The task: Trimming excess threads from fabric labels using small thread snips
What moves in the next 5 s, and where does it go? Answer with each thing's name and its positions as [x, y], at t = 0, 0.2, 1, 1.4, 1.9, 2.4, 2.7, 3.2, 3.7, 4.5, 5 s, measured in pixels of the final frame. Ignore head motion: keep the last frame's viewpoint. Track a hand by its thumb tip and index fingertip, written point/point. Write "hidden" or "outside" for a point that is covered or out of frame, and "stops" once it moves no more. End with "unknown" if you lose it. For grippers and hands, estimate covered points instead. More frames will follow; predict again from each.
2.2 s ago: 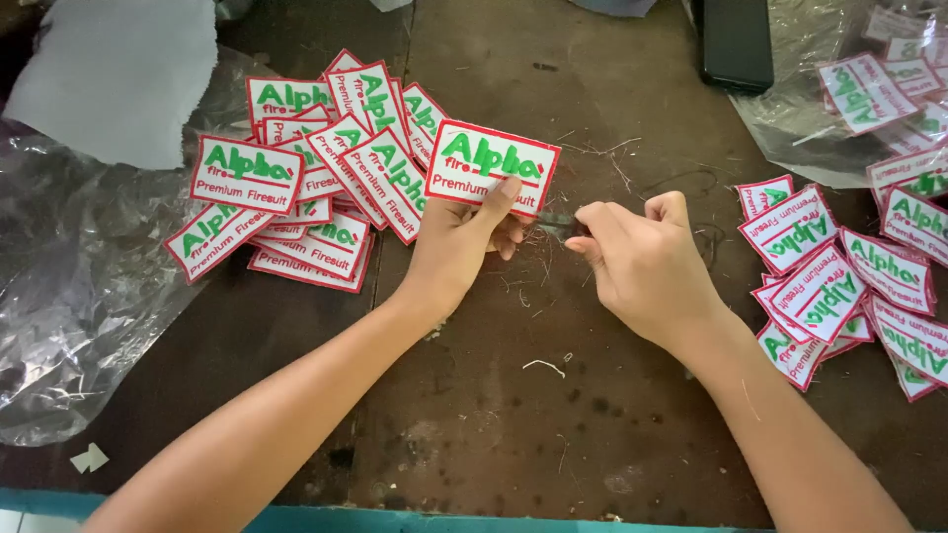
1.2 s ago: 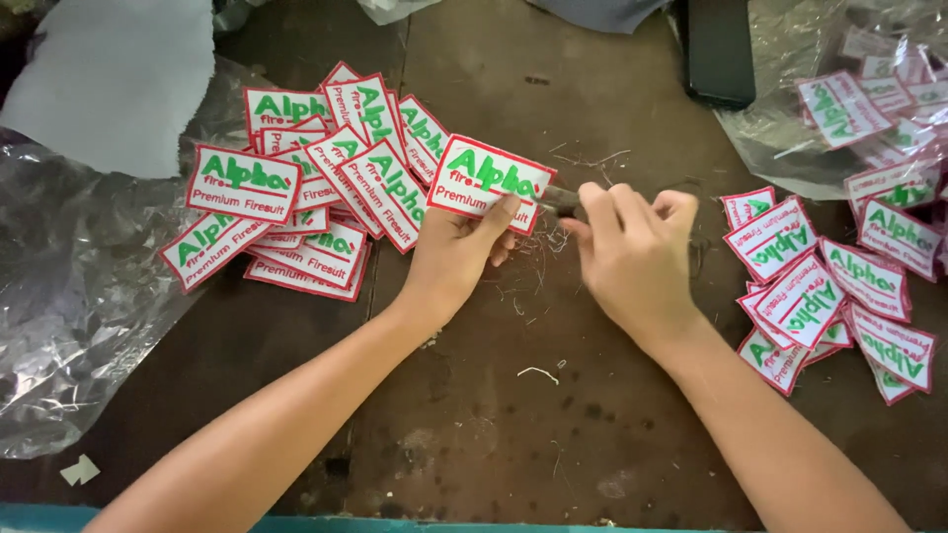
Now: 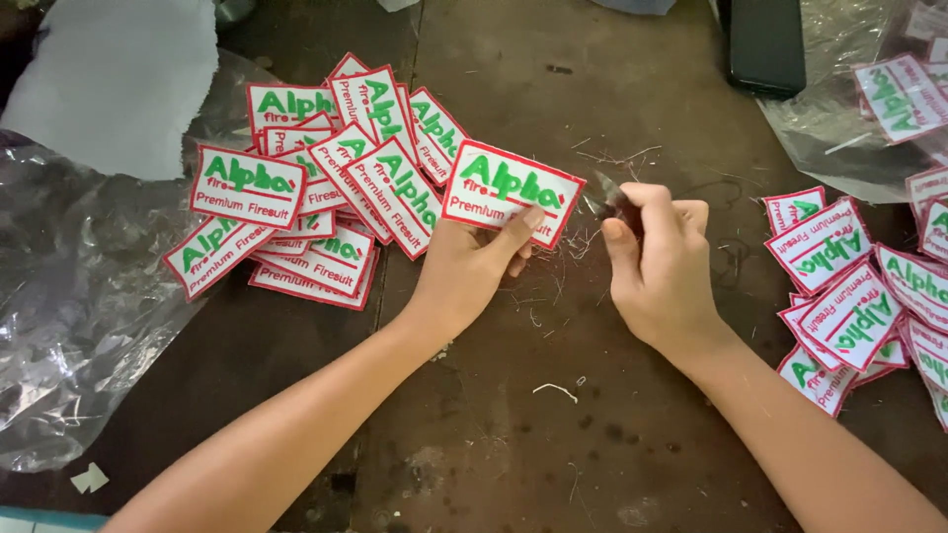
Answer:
red-bordered Alpha fabric label: [512, 194] [536, 220] [554, 225] [547, 233] [565, 230] [564, 187] [577, 194] [581, 191] [579, 193] [570, 208] [577, 203]
thread snips with yellow handle: [615, 203] [642, 241] [653, 221] [644, 239] [659, 225] [604, 229] [585, 235] [586, 233] [578, 239] [666, 230] [610, 260]
left hand: [533, 222]/[528, 224] [556, 250]/[546, 246] [569, 263]/[558, 240] [557, 238]/[551, 255] [541, 233]/[550, 247] [523, 213]/[540, 206] [538, 221]/[549, 210] [546, 229]/[555, 217] [545, 230]/[556, 217] [531, 231]/[541, 216] [538, 221]/[505, 255]
right hand: [609, 221]/[616, 208] [595, 225]/[601, 226] [621, 207]/[618, 238] [611, 216]/[606, 242] [629, 201]/[628, 225] [599, 244]/[610, 212] [573, 254]/[605, 243] [571, 254]/[606, 245] [568, 259]/[595, 251] [621, 223]/[615, 235] [593, 266]/[639, 247]

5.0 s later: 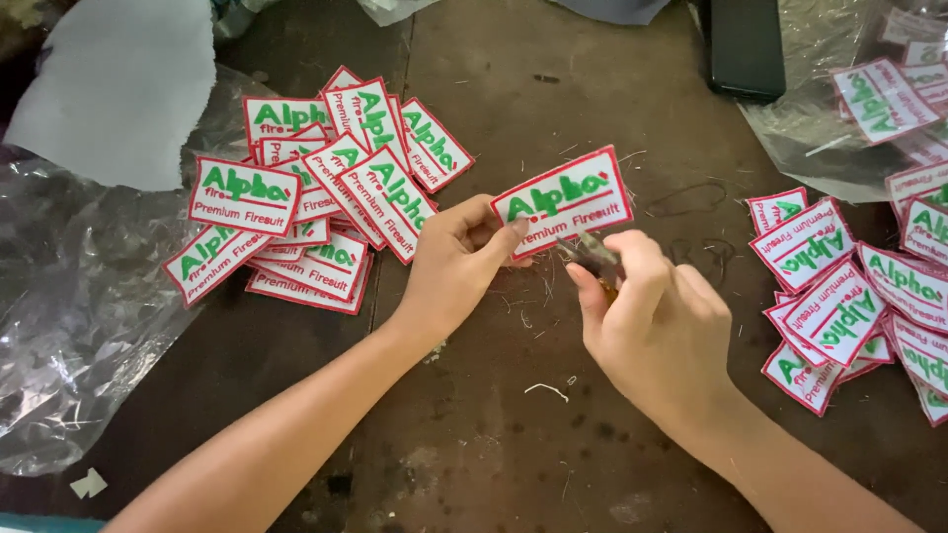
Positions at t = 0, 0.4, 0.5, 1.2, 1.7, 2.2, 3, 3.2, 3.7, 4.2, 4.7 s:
red-bordered Alpha fabric label: [563, 203] [559, 210] [561, 211] [563, 210] [558, 212] [559, 214] [456, 159] [356, 164] stops
thread snips with yellow handle: [595, 258] [571, 250] [572, 250] [577, 246] [568, 248] [567, 250] [596, 231] [582, 223] [570, 230] [558, 236] [563, 236]
left hand: [526, 221]/[495, 254] [529, 230]/[532, 241] [530, 231]/[531, 244] [527, 235]/[539, 223] [531, 235]/[544, 222] [532, 241]/[543, 225] [407, 185]/[430, 122] [335, 152]/[357, 137] [684, 244]/[705, 218] [807, 247]/[802, 208] [812, 245]/[799, 226]
right hand: [580, 264]/[623, 244] [567, 259]/[592, 240] [564, 261]/[591, 245] [562, 264]/[592, 241] [560, 266]/[583, 248] [559, 267]/[581, 254] [587, 246]/[606, 239] [579, 243]/[599, 237] [551, 246]/[583, 239] [544, 251]/[587, 253] [551, 250]/[592, 252]

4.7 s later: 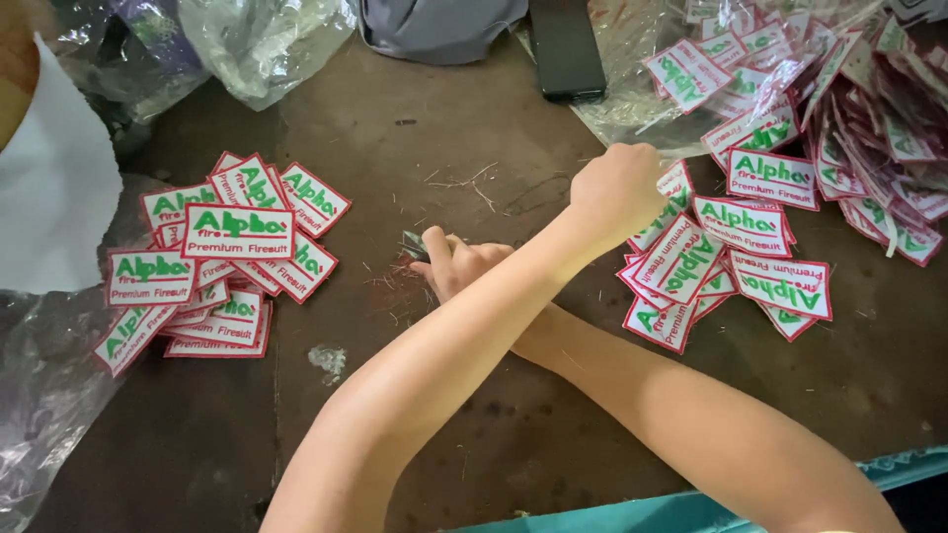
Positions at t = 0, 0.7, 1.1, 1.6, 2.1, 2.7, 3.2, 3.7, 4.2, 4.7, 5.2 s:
red-bordered Alpha fabric label: [662, 204] [393, 229] [411, 231] [401, 232] [399, 225] [408, 224] [487, 168] [425, 218] [412, 225] [409, 233] [418, 231]
thread snips with yellow handle: [416, 247] [489, 275] [485, 218] [436, 219] [439, 227] [459, 221] [554, 174] [501, 213] [440, 217] stops
left hand: [657, 207]/[645, 193] [418, 243]/[400, 226] [299, 208]/[394, 216] [387, 231]/[401, 224] [393, 240]/[397, 223] [375, 225]/[396, 225] [386, 248]/[384, 207] [347, 223]/[373, 194] [394, 235]/[402, 231] stops
right hand: [412, 261]/[443, 255] [467, 202]/[451, 199] [453, 217]/[454, 240] [430, 238]/[447, 211] [432, 241]/[449, 210] [445, 236]/[467, 210] [522, 167]/[516, 180] [476, 200]/[481, 221] [434, 235]/[459, 211] stops

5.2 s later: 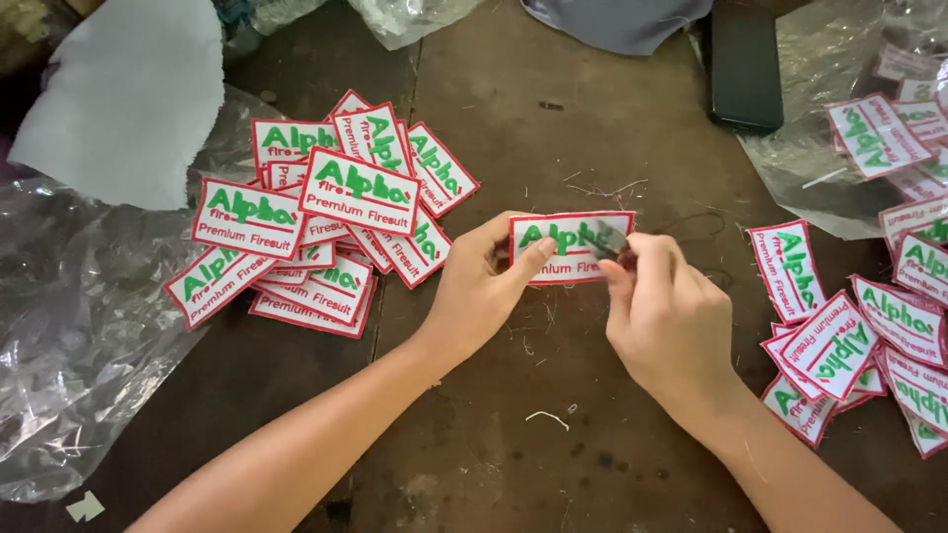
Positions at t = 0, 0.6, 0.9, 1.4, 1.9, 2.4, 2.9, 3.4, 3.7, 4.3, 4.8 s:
red-bordered Alpha fabric label: [572, 247] [569, 256] [564, 268] [558, 279] [557, 279] [582, 235] [590, 239] [591, 239] [595, 240] [601, 250] [597, 240]
thread snips with yellow handle: [613, 246] [592, 253] [602, 256] [598, 259] [590, 263] [615, 257] [601, 264] [580, 284] [607, 263] [601, 263] [598, 268]
left hand: [542, 250]/[547, 240] [541, 246]/[550, 245] [557, 254]/[558, 240] [544, 248]/[552, 265] [539, 244]/[542, 269] [544, 238]/[565, 227] [547, 236]/[564, 225] [546, 245]/[559, 236] [555, 246]/[567, 235] [555, 248]/[574, 257] [549, 245]/[562, 247]
right hand: [601, 266]/[633, 245] [586, 270]/[613, 263] [591, 273]/[624, 253] [585, 279]/[617, 253] [595, 275]/[617, 264] [599, 273]/[634, 252] [594, 286]/[622, 257] [579, 300]/[600, 276] [593, 279]/[623, 264] [594, 281]/[620, 260] [595, 285]/[615, 270]

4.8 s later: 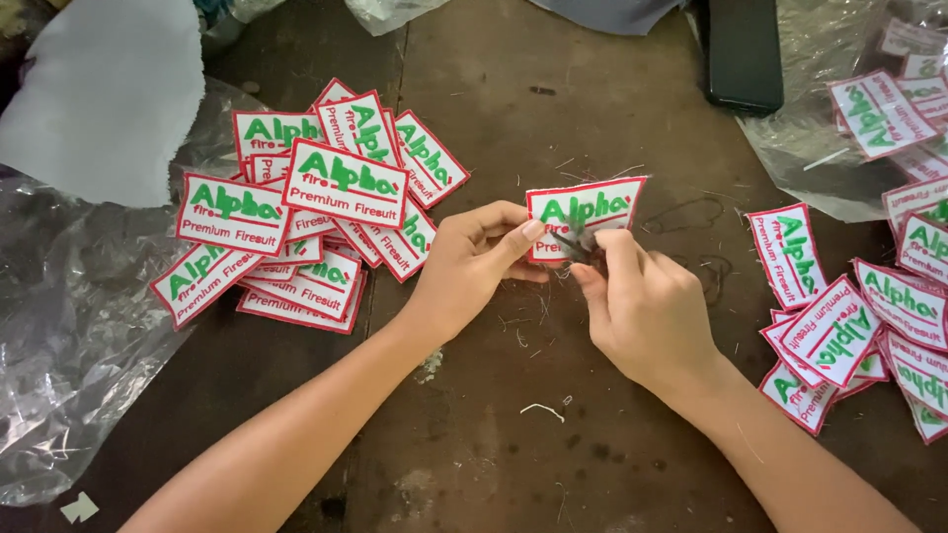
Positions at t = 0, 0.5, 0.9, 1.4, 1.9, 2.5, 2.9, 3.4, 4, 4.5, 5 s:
thread snips with yellow handle: [585, 249] [595, 241] [584, 244] [581, 241] [582, 243] [590, 236] [581, 243] [578, 244] [660, 236] [592, 248] [628, 230]
left hand: [534, 226]/[548, 228] [529, 221]/[548, 221] [538, 226]/[555, 214] [552, 249]/[563, 224] [553, 250]/[561, 227] [555, 256]/[562, 235] [546, 231]/[546, 216] [545, 240]/[556, 224] [536, 232]/[551, 209] stops
right hand: [582, 266]/[603, 250] [588, 258]/[607, 247] [574, 264]/[605, 244] [583, 258]/[601, 249] [583, 260]/[601, 248] [584, 249]/[608, 245] [578, 264]/[600, 248] [577, 260]/[591, 249] [616, 219]/[629, 216] [572, 261]/[604, 252] [601, 232]/[622, 232]

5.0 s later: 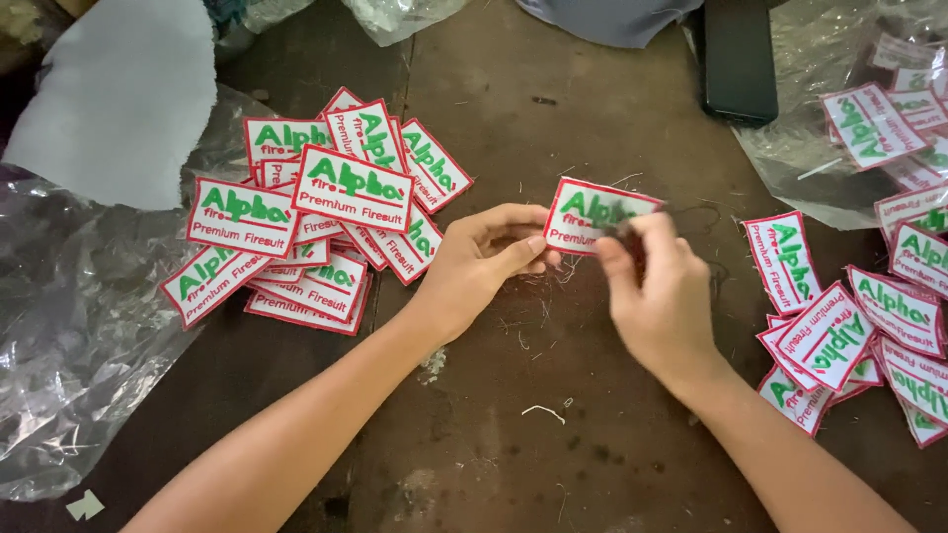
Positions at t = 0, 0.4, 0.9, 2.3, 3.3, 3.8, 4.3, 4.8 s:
red-bordered Alpha fabric label: [601, 219] [592, 236] [578, 251] [575, 221] [573, 233] [570, 234] stops
thread snips with yellow handle: [630, 237] [663, 235] [646, 254] [586, 257] [586, 255] [584, 257] [585, 260] [577, 257]
left hand: [542, 240]/[556, 217] [543, 242]/[555, 220] [550, 243]/[548, 231] [544, 246]/[536, 219] [544, 239]/[542, 213] [546, 240]/[544, 208] [550, 245]/[544, 213] [551, 247]/[551, 216]
right hand: [604, 239]/[624, 239] [628, 227]/[627, 238] [611, 236]/[619, 253] [572, 275]/[599, 262] [569, 270]/[599, 260] [568, 273]/[597, 260] [571, 280]/[598, 261] [568, 276]/[589, 264]

